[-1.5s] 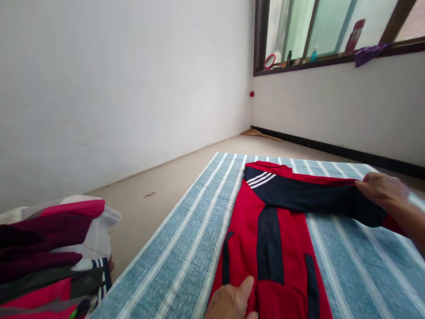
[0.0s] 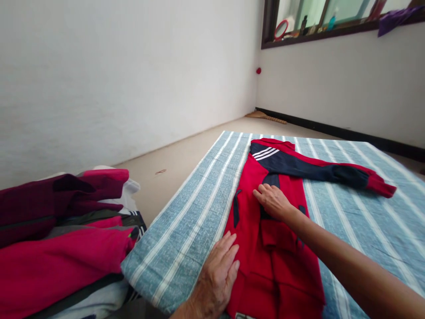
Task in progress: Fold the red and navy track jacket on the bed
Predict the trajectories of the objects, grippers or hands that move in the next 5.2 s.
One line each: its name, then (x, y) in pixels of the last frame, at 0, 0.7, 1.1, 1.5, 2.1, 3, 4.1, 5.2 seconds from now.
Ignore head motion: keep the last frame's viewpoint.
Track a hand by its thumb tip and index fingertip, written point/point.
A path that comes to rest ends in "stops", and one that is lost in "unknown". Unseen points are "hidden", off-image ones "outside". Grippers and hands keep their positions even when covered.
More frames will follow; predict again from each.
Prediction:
red and navy track jacket: (272, 197) (274, 197) (272, 192) (271, 190) (272, 191) (269, 184) (284, 192) (282, 191)
left hand: (232, 262)/(241, 248) (239, 281)/(251, 264) (244, 223)/(244, 208) (260, 218)/(250, 199) (259, 219)/(253, 201) (255, 167)/(253, 162) (258, 172)/(254, 162) (255, 171)/(252, 161)
right hand: (261, 198)/(256, 198) (268, 198)/(265, 199) (267, 197)/(264, 199) (272, 179)/(266, 178) (270, 172)/(270, 173) (259, 176)/(257, 180) (250, 140)/(253, 140) (260, 142)/(262, 141)

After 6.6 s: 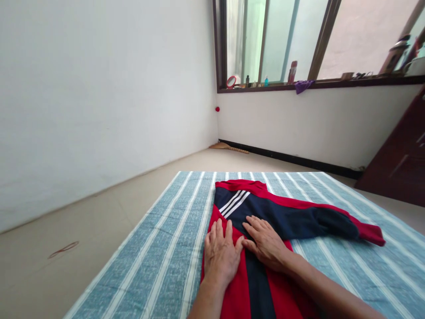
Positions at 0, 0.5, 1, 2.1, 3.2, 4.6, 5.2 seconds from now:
red and navy track jacket: (252, 244) (252, 244) (252, 244) (252, 244) (261, 266) (262, 291) (268, 304)
left hand: (237, 238)/(228, 221) (239, 237)/(228, 221) (236, 274)/(232, 250) unknown
right hand: (243, 240)/(241, 225) (246, 266)/(243, 240) outside/(254, 301) unknown

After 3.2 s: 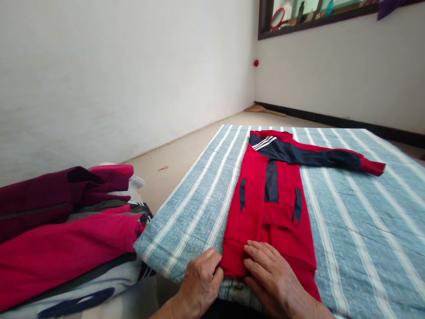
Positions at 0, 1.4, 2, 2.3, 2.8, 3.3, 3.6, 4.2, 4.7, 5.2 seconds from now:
right hand: (250, 277)/(242, 266) (316, 247)/(305, 244) (301, 244)/(304, 255) (302, 237)/(303, 246) (389, 226)/(379, 217) (304, 242)/(305, 250) (304, 244)/(300, 249) (327, 233)/(329, 245) (305, 244)/(304, 249) (330, 223)/(329, 231)

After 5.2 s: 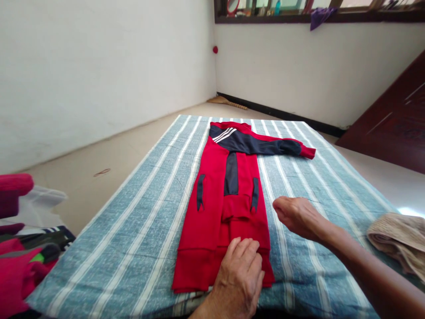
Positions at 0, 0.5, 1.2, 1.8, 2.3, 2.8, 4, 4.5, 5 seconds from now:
left hand: (259, 270)/(265, 260) (259, 269)/(265, 260) (261, 270)/(266, 262) (260, 267)/(266, 261) (260, 266)/(267, 263) (260, 266)/(267, 264) (254, 246)/(260, 252) (254, 232)/(255, 238) (254, 233)/(256, 235)
right hand: (281, 210)/(280, 216) (266, 231)/(269, 238) (272, 216)/(271, 222) (262, 231)/(264, 236) (262, 228)/(265, 233) (263, 230)/(266, 235) (266, 247)/(261, 247) (269, 248)/(262, 244) (270, 248)/(262, 244)

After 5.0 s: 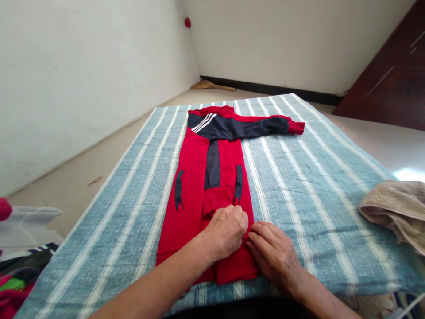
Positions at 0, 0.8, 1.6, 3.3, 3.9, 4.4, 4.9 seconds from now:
red and navy track jacket: (212, 170) (213, 166) (214, 166) (217, 161) stops
left hand: (239, 226)/(241, 228) (237, 214)/(237, 221) (240, 211)/(238, 212) (247, 209)/(239, 209) stops
right hand: (253, 242)/(245, 239) (249, 236)/(248, 241) (253, 240)/(251, 238) (308, 244)/(309, 237) unknown

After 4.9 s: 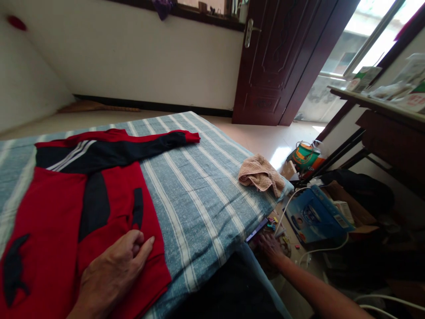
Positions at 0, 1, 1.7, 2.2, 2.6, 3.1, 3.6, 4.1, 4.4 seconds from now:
red and navy track jacket: (94, 207) (90, 211) (89, 212) (85, 220) (86, 228) stops
left hand: (150, 240)/(143, 248) (147, 244)/(141, 252) (146, 245)/(141, 255) (144, 262)/(143, 265) (147, 275)/(143, 273) (25, 302)/(41, 277) (64, 308)/(69, 279) outside/(60, 314) outside/(56, 318)
right hand: (258, 249)/(257, 243) (268, 246)/(259, 241) (276, 240)/(270, 239) unknown

